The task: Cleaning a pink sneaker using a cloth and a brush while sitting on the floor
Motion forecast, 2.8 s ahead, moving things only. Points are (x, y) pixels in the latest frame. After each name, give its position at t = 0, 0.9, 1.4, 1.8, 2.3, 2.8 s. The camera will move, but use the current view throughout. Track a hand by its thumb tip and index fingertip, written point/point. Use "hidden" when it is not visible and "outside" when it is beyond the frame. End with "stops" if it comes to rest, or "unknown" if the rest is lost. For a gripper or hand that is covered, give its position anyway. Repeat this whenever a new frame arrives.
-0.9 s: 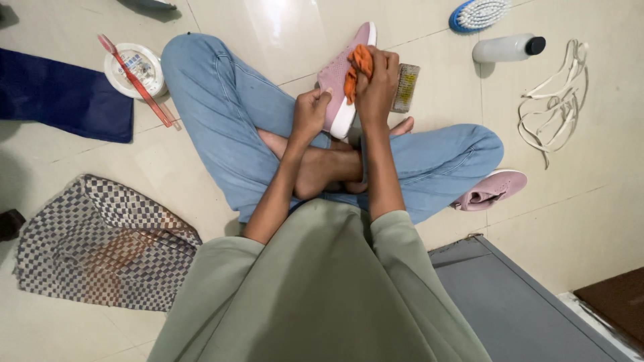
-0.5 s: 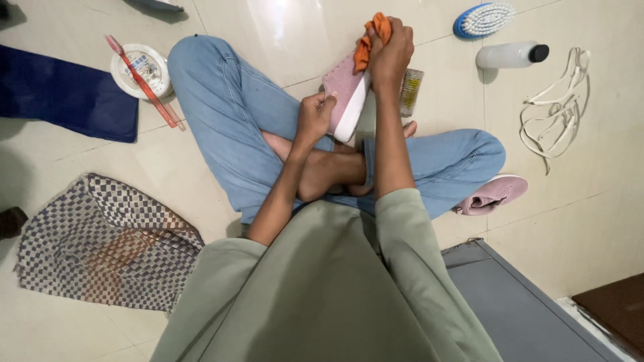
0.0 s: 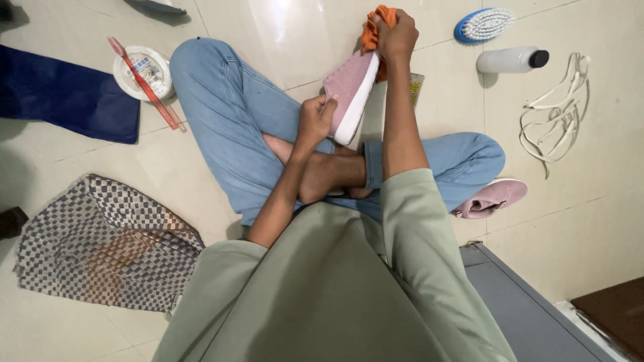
orange cloth: (376, 29) (383, 33) (374, 67) (366, 91) (352, 130) (344, 150)
right hand: (377, 16)/(381, 24) (389, 24)/(390, 17) (387, 73)/(386, 50) (377, 98)/(377, 79) (357, 118)/(364, 108) (351, 149)/(348, 131)

